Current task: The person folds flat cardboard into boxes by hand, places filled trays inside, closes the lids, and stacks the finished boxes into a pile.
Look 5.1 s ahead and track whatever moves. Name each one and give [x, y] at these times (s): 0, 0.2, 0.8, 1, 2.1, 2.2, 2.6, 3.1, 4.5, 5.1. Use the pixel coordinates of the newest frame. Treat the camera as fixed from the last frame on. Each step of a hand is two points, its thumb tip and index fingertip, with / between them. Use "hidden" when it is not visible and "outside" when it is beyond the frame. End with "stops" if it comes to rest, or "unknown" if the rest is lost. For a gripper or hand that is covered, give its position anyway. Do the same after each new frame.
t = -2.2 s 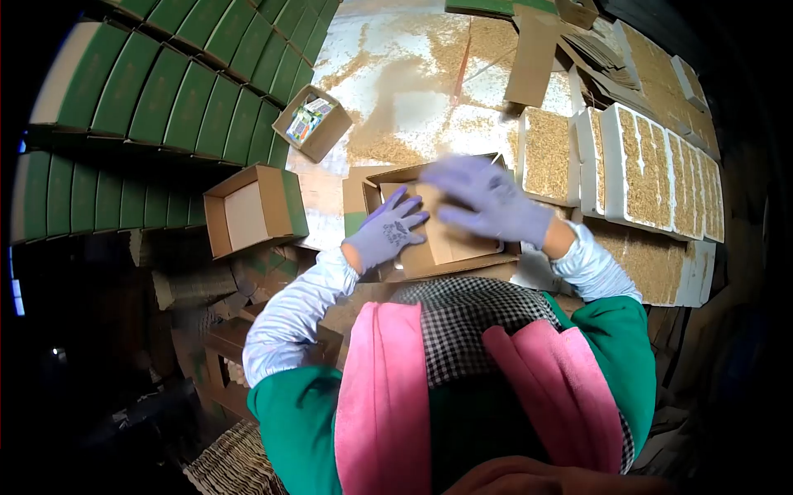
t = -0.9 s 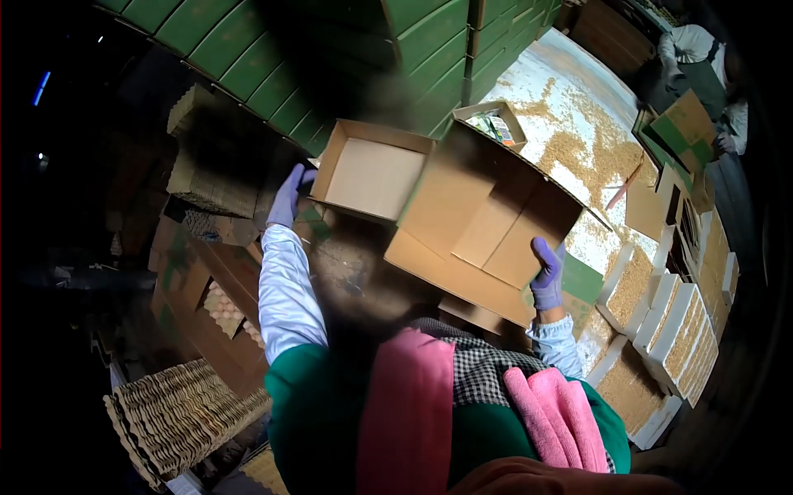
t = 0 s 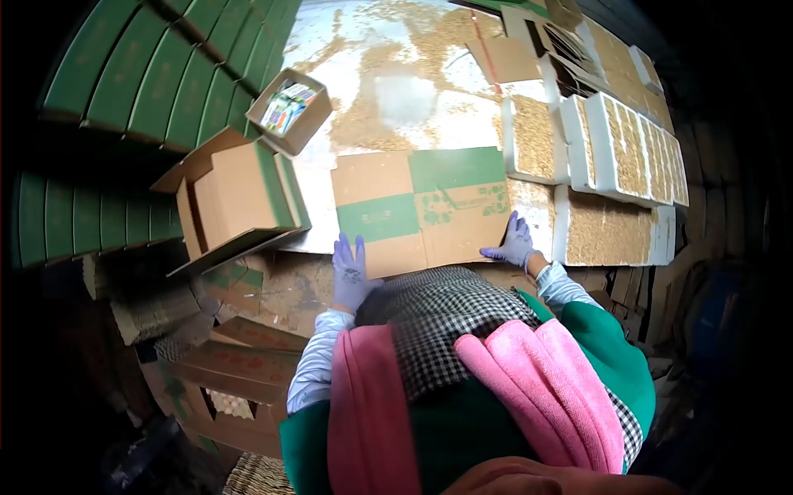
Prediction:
green and brown cardboard box: [421, 210] [462, 201] [533, 204] [527, 213] [490, 198] [490, 201] [479, 188] [420, 185] [458, 179] [457, 187]
white foam tray filled with husks: [616, 146] [616, 146] [616, 146] [616, 146] [616, 146] [616, 146] [615, 148] [524, 185] [451, 176] hidden
brown cardboard sheet: hidden hidden hidden hidden hidden hidden hidden hidden [588, 77] [461, 183]
left hand: [381, 279]/[356, 238] [384, 278]/[357, 236] [451, 234]/[457, 192] [452, 184]/[456, 114] [351, 180]/[341, 173] [397, 193]/[372, 166] [404, 175]/[388, 146] [415, 156]/[403, 130] [274, 107]/[270, 114] [406, 165]/[402, 145]
right hand: [480, 251]/[515, 212] [494, 254]/[523, 215] [526, 123]/[541, 114] [491, 146]/[532, 124] [431, 240]/[432, 206] [416, 266]/[410, 239] [630, 179]/[630, 194] [579, 190]/[581, 160] [635, 111]/[631, 97] [426, 231]/[417, 217]

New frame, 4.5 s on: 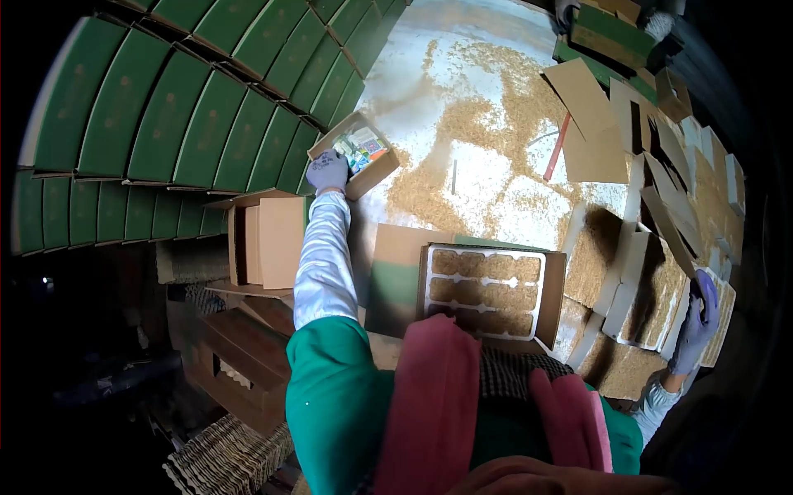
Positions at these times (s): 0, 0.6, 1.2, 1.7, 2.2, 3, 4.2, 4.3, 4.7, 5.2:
green and brown cardboard box: [489, 297] [480, 311] [485, 292] [456, 272] [249, 246] [258, 250] stops
green and brown cardboard box: [396, 278] [396, 278] [396, 278] [396, 278] [396, 278] [454, 261] [458, 280] [454, 274] [459, 262] [469, 264]
brown cardboard sheet: [669, 233] [487, 326] [488, 317] [457, 298] [233, 272] hidden hidden hidden hidden hidden
left hand: [337, 154]/[333, 157] [416, 314]/[420, 295] [458, 317]/[440, 264] [353, 318]/[347, 284] [205, 278]/[224, 262] [387, 333]/[375, 297] [477, 342]/[486, 310] [467, 349]/[475, 311] [411, 303]/[406, 269] [436, 291]/[432, 255]
right hand: [696, 295]/[701, 276] [433, 344]/[432, 325] [514, 325]/[537, 286] [512, 302]/[491, 282] [285, 259]/[288, 241] [497, 361]/[541, 333] [533, 340]/[561, 310] [534, 331]/[552, 302] [415, 364]/[426, 333] [646, 334]/[639, 343]

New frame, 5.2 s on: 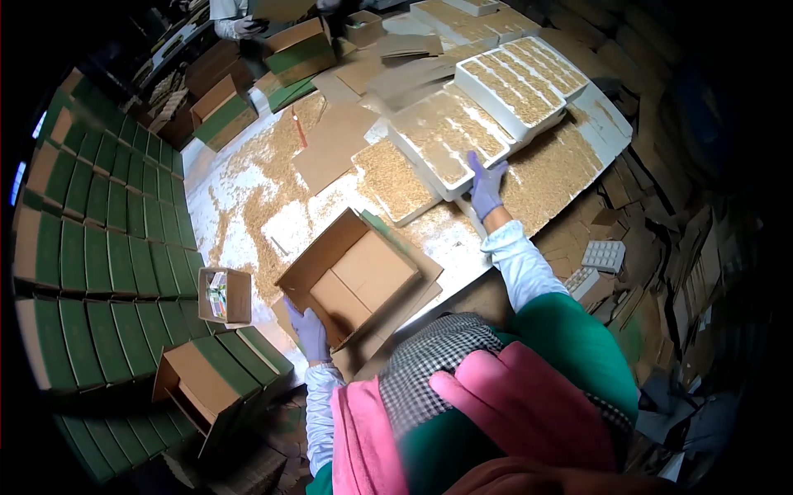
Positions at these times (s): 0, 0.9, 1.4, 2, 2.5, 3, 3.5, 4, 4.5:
green and brown cardboard box: [349, 280] [353, 275] [350, 283] [350, 283] [338, 281] [339, 283] [181, 366] [178, 397] [178, 397]
green and brown cardboard box: [415, 291] [415, 291] [415, 291] [415, 291] [415, 291] [415, 291] [415, 291] [415, 291] [320, 299]
white foam tray filled with husks: [449, 136] [350, 280] [350, 276] [350, 276] hidden hidden hidden hidden hidden
brown cardboard sheet: [332, 151] [332, 151] [325, 152] [268, 177] [332, 289] [329, 293] [184, 375] [178, 416] hidden
small printed leaflet: hidden hidden [215, 293] [322, 268] hidden hidden hidden hidden hidden
left hand: [308, 311]/[286, 295] [231, 292]/[230, 290] [219, 297]/[215, 306] [300, 284]/[290, 269] [308, 316]/[290, 299] [324, 310]/[306, 304] [207, 447]/[199, 442] [270, 417]/[259, 416] [296, 376]/[278, 361]
right hand: [471, 152]/[499, 162] [368, 256]/[365, 216] [330, 179]/[321, 152] [288, 185]/[265, 182] [351, 278]/[337, 256] [356, 260]/[359, 224] [205, 339]/[206, 345] [259, 290]/[267, 257] [385, 274]/[391, 228]

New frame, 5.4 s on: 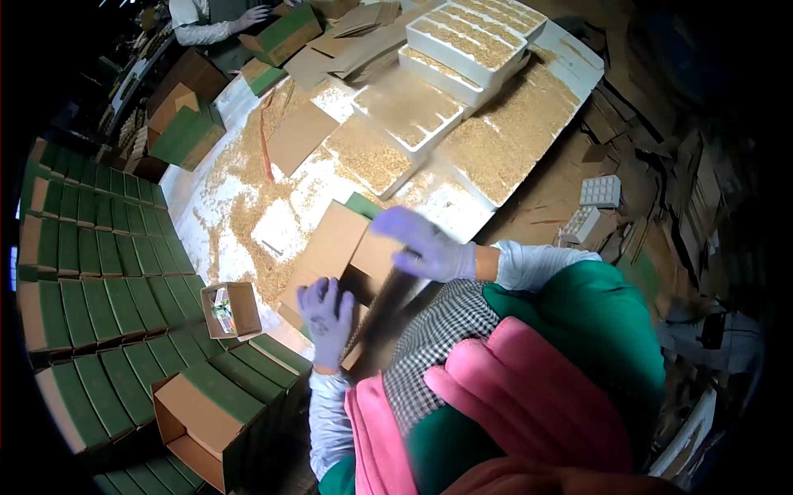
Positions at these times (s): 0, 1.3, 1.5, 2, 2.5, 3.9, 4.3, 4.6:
green and brown cardboard box: [344, 278] [343, 288] [342, 288] [332, 286] [339, 284] [324, 322] [325, 285] [332, 282]
white foam tray filled with husks: [486, 161] [476, 159] [488, 159] [368, 239] [337, 281] hidden hidden hidden
brown cardboard sheet: [300, 134] [300, 134] [300, 134] [300, 134] [300, 134] [332, 265] [329, 283] [336, 279]
left hand: [347, 297]/[334, 281] [305, 322]/[276, 317] [306, 322]/[276, 315] [288, 294]/[269, 287] [294, 319]/[274, 312] [259, 343]/[253, 338] [323, 320]/[301, 307] [329, 298]/[314, 299]
right hand: [393, 256]/[373, 226] [503, 169]/[512, 175] [516, 173]/[527, 179] [410, 193]/[416, 163] [350, 242]/[345, 213] [352, 299]/[341, 298] [329, 254]/[314, 230] [354, 261]/[326, 238]

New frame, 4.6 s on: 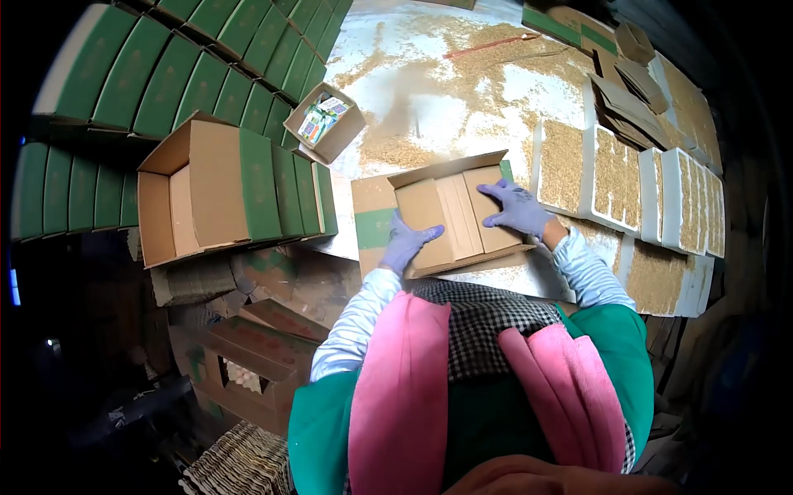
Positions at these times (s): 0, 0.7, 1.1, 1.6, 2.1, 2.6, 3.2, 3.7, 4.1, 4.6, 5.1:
green and brown cardboard box: [208, 189] [208, 221] [263, 190] stops
green and brown cardboard box: [455, 217] [213, 137] [175, 185] stops
green and brown cardboard box: [374, 223] [374, 223] [374, 223] [440, 220] [494, 211] [479, 232] [461, 219] [439, 236] [451, 215] [411, 213] [453, 207]
white foam tray filled with husks: [615, 179] [615, 179] [615, 179] [615, 179] [615, 179] [615, 179] [615, 179] [615, 179] [603, 209] [500, 202] [464, 201]
brown cardboard sheet: [456, 217] [217, 125] [159, 191] hidden hidden hidden hidden hidden hidden hidden hidden
left hand: [443, 226]/[422, 207] [172, 257]/[157, 244] [171, 262]/[164, 259] [379, 273]/[363, 245] [423, 217]/[406, 168] [452, 237]/[464, 205] [397, 222]/[380, 179] [376, 232]/[357, 208] [391, 205]/[384, 178] [401, 174]/[395, 164] [384, 161]/[391, 158]
right hand: [490, 226]/[488, 183] [279, 111]/[266, 118] [246, 160]/[222, 137] [496, 265]/[529, 230] [538, 173]/[548, 153] [571, 208]/[584, 189] [524, 230]/[526, 205] [589, 211]/[604, 212] [617, 239]/[613, 227] [546, 199]/[565, 174] [494, 188]/[515, 160]

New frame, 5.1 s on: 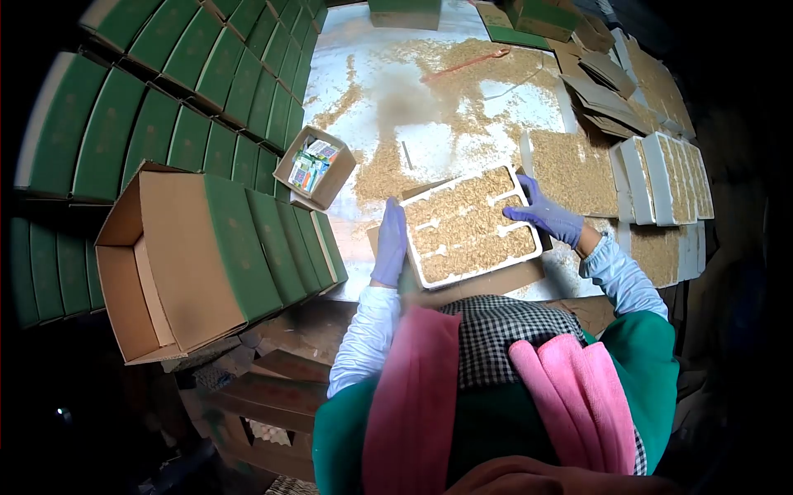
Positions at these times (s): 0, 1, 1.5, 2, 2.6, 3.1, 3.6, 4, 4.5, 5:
green and brown cardboard box: [183, 262] [183, 262] [183, 262] [183, 262] [183, 262] [183, 262] [209, 282] [232, 227] stops
green and brown cardboard box: [465, 235] [479, 223] [499, 249] [471, 239] [473, 239] [432, 133] [123, 254] [128, 246] stops
green and brown cardboard box: [496, 282] [496, 282] [496, 282] [496, 282] [496, 282] [496, 282] [496, 282] [458, 263] [473, 256] [461, 278]
white foam tray filled with husks: [471, 226] [461, 248] [461, 248] hidden hidden hidden hidden hidden hidden hidden
brown cardboard sheet: hidden [602, 98] [541, 138] [474, 240] [473, 245] [454, 132] hidden hidden hidden hidden
small printed leaflet: hidden [477, 229] [488, 243] hidden hidden hidden hidden hidden hidden hidden
left hand: [390, 202]/[394, 196] [476, 248]/[463, 234] [452, 237]/[436, 214] [472, 277]/[470, 246] [457, 250]/[417, 241] [225, 399]/[189, 402] [156, 336]/[144, 323] [387, 322]/[356, 294] [421, 311]/[397, 290] [380, 294]/[362, 287]
right hand: [507, 213]/[517, 180] [570, 103]/[577, 101] [601, 163]/[608, 144] [504, 246]/[494, 218] [508, 239]/[507, 196] [534, 174]/[501, 157] [124, 273]/[187, 173] [488, 262]/[503, 211] [540, 251]/[542, 217] [561, 213]/[554, 177]

